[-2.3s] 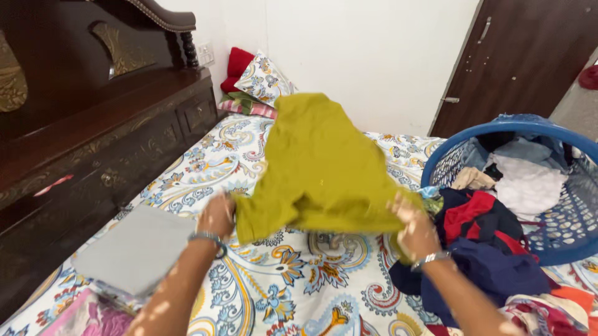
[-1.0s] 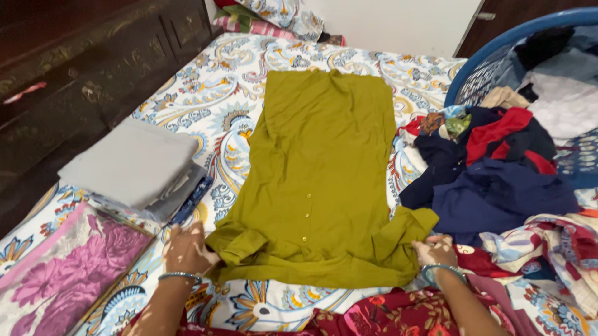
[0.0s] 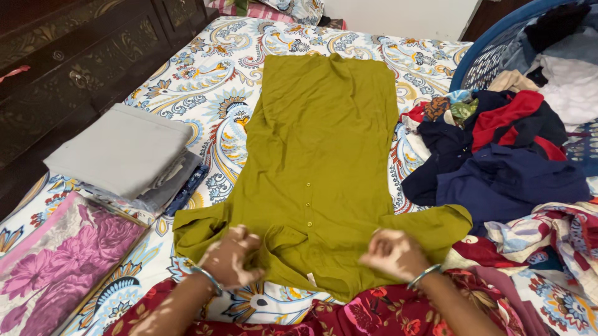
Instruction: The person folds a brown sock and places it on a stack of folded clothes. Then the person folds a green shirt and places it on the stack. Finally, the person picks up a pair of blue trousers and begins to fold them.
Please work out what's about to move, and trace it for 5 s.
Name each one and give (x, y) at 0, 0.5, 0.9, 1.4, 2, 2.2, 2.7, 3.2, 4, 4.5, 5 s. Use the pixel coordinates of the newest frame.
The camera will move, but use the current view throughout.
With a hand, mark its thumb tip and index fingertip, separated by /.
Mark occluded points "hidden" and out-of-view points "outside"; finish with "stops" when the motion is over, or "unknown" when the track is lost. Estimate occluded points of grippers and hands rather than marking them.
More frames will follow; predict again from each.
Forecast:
olive green shirt: (320, 173) (319, 179) (321, 176) (319, 201) (321, 181) (323, 172) (322, 164) (322, 160) (328, 131) (349, 62) (326, 92)
left hand: (258, 271)/(257, 242) (294, 306)/(277, 305) (251, 290)/(271, 260) (245, 326)/(251, 320) (241, 189)/(242, 178) (250, 165)/(245, 149) (256, 149)/(249, 140) (238, 134)/(228, 137) outside outside outside
right hand: (367, 262)/(376, 255) (342, 309)/(340, 288) (358, 288)/(347, 265) (362, 334)/(353, 327) (387, 200)/(388, 189) (391, 184)/(397, 170) (385, 158)/(394, 143) (418, 152)/(422, 156) (536, 2)/outside outside outside

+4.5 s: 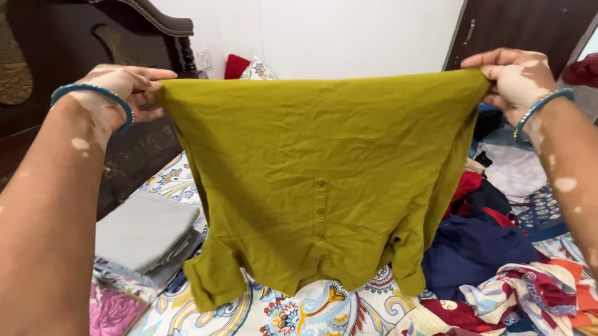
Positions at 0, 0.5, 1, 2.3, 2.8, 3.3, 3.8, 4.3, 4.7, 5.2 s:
olive green shirt: (318, 177) (306, 194) (311, 200) (308, 297) (313, 299) (314, 296) (314, 294) (321, 292) (313, 294) (313, 294)
left hand: (155, 84)/(173, 77) (162, 107)/(155, 102) (203, 104)/(202, 107) outside (238, 301)/(234, 286) (255, 292)/(248, 267) (259, 242)/(245, 230) (259, 237)/(246, 222) (301, 260)/(298, 241) (262, 242)/(251, 228)
right hand: (486, 69)/(467, 69) (457, 108)/(444, 105) (410, 103)/(408, 106) outside (390, 287)/(390, 274) (395, 269)/(399, 264) (364, 237)/(370, 224) (382, 222)/(390, 214) (303, 265)/(304, 243) (360, 250)/(370, 234)

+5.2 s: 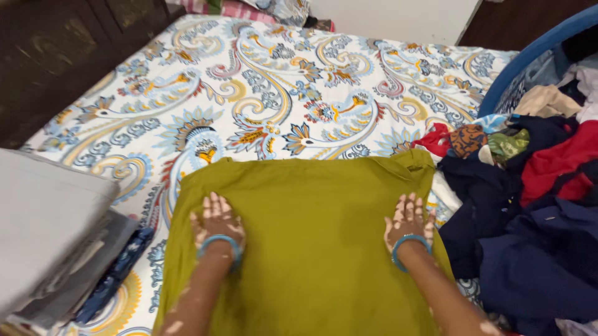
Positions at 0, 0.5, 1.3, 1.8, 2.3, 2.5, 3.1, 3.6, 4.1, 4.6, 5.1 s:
olive green shirt: (308, 247) (308, 247) (308, 247) (308, 247) (308, 267) (308, 266) (283, 261) (287, 258) (300, 264) (262, 265) (253, 273)
left hand: (241, 214)/(223, 192) (266, 289)/(235, 255) (252, 323)/(224, 288) (256, 275)/(231, 249) (259, 273)/(242, 246) (309, 300)/(303, 285) (378, 314)/(361, 288) (338, 304)/(341, 284) outside/(331, 325) outside outside
right hand: (385, 217)/(401, 194) (372, 278)/(390, 249) (381, 305)/(402, 273) (407, 255)/(428, 234) (429, 300)/(439, 285) (431, 313)/(432, 301) (407, 274)/(394, 285) (405, 216)/(407, 207) (402, 192)/(405, 187) (250, 175)/(271, 150) (210, 215)/(215, 194)

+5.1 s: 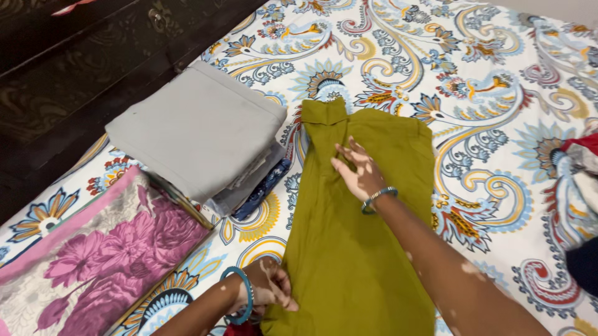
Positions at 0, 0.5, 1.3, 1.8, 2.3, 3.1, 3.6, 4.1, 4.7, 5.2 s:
olive green shirt: (360, 224) (368, 215) (365, 194) (359, 193) (361, 199) (363, 208) (364, 206) (366, 203) (362, 200) (370, 199)
left hand: (296, 309)/(283, 301) (346, 233)/(339, 212) (345, 223)/(337, 176) (340, 219)/(336, 180) (342, 220)/(336, 178) (345, 222)/(336, 182) (345, 218)/(331, 183) (345, 219)/(329, 182) (344, 219)/(337, 179) (346, 220)/(342, 183)
right hand: (334, 163)/(338, 147) (349, 274)/(346, 238) (340, 118)/(339, 98) (314, 118)/(316, 94) (313, 93)/(325, 86) (393, 177)/(401, 168) (427, 168)/(443, 162) (348, 128)/(354, 128) (366, 151)/(364, 139) (344, 123)/(351, 123)

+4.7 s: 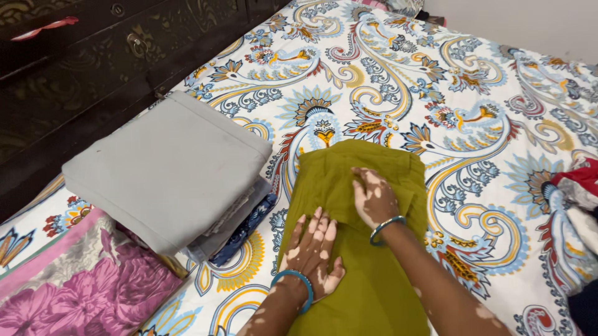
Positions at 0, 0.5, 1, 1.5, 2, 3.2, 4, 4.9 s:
olive green shirt: (358, 238) (366, 235) (362, 233) (361, 234) (361, 234) (348, 279) (353, 313) (364, 262)
left hand: (340, 262)/(331, 217) (342, 263)/(336, 219) (343, 259)/(333, 207) (346, 257)/(323, 205) (345, 262)/(321, 211) (304, 286)/(279, 252) outside (297, 266)/(277, 247)
right hand: (360, 183)/(358, 169) (335, 150)/(342, 150) (341, 151)/(341, 141) (328, 197)/(330, 171) (343, 204)/(358, 172) (404, 312)/(412, 288) outside (437, 326)/(429, 307)

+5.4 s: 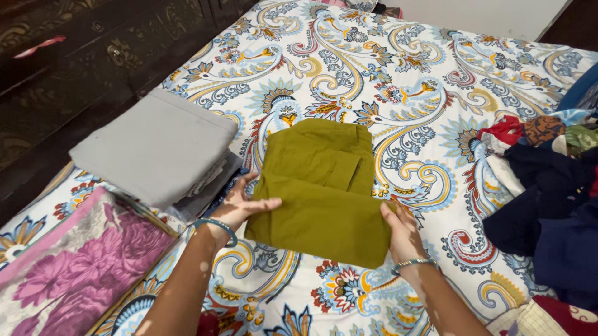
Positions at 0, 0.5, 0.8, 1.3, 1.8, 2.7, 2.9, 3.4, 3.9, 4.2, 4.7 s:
olive green shirt: (320, 196) (320, 187) (322, 188) (323, 184) (318, 183) (321, 234) (327, 245) (326, 223) (318, 224) (320, 224) (325, 223)
left hand: (276, 207)/(258, 175) (278, 198)/(259, 158) (277, 197)/(259, 162) (281, 192)/(272, 164) (311, 220)/(303, 184) (287, 277)/(291, 263) (282, 261)/(284, 232) (283, 193)/(270, 185) (276, 261)/(266, 243) (276, 255)/(270, 247) (258, 240)/(260, 231)
right hand: (384, 207)/(382, 202) (372, 178)/(369, 179) (374, 203)/(370, 193) (367, 199)/(379, 175) (323, 210)/(347, 180) (377, 285)/(370, 262) (393, 253)/(382, 240) (372, 215)/(380, 202) (338, 232)/(348, 198) (351, 269)/(334, 222) (374, 250)/(354, 222)

